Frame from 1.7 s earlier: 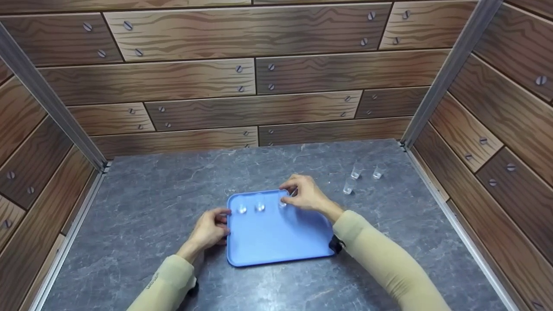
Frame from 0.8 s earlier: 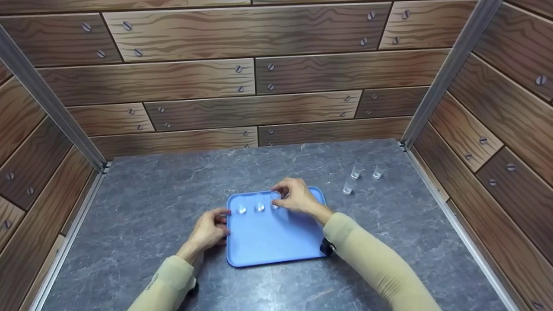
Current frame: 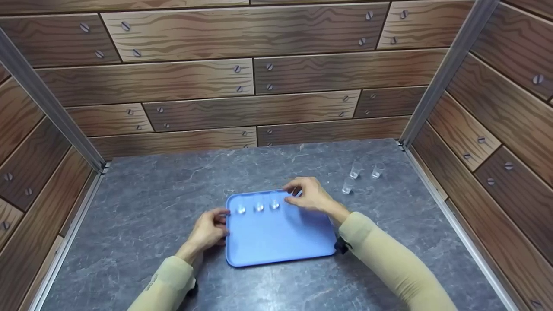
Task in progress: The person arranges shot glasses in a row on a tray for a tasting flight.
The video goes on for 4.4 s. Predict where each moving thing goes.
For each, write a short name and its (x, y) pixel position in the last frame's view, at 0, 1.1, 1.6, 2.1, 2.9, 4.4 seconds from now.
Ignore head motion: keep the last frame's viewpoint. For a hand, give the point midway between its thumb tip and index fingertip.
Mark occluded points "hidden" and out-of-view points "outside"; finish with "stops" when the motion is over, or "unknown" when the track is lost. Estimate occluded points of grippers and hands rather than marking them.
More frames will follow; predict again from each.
clear shot glass: (347, 186) (347, 186) (347, 186) (347, 186) (348, 186) (322, 192)
right hand: (293, 197) (344, 184) (355, 186) (354, 185) (353, 186) (326, 193)

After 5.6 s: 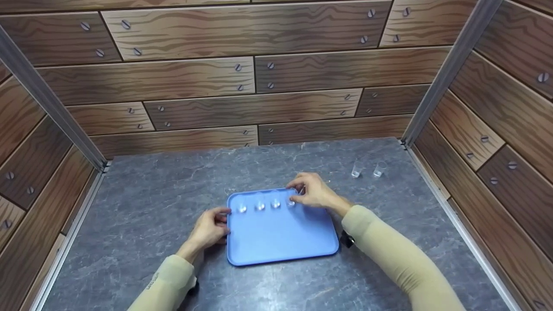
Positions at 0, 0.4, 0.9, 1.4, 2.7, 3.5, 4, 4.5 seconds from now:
right hand: (296, 197) (294, 198) (295, 198) (305, 194) (360, 175) stops

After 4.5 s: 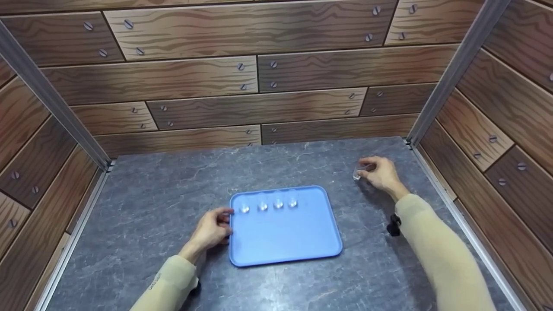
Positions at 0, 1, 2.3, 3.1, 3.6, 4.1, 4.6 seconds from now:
clear shot glass: (358, 172) (324, 191) (307, 197) stops
right hand: (364, 171) (329, 191) (312, 196) (334, 187) (362, 178) (384, 172) (390, 172)

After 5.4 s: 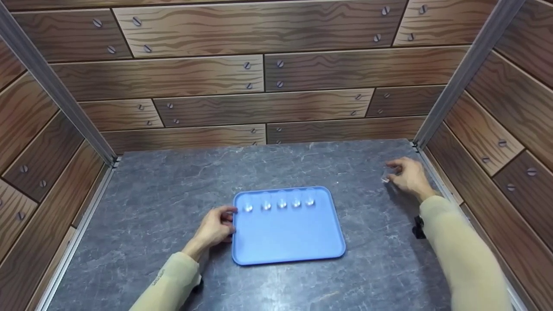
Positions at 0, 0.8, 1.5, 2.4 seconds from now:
clear shot glass: (387, 175) (366, 184) (331, 191) (323, 196)
right hand: (391, 174) (371, 182) (335, 191) (327, 194)

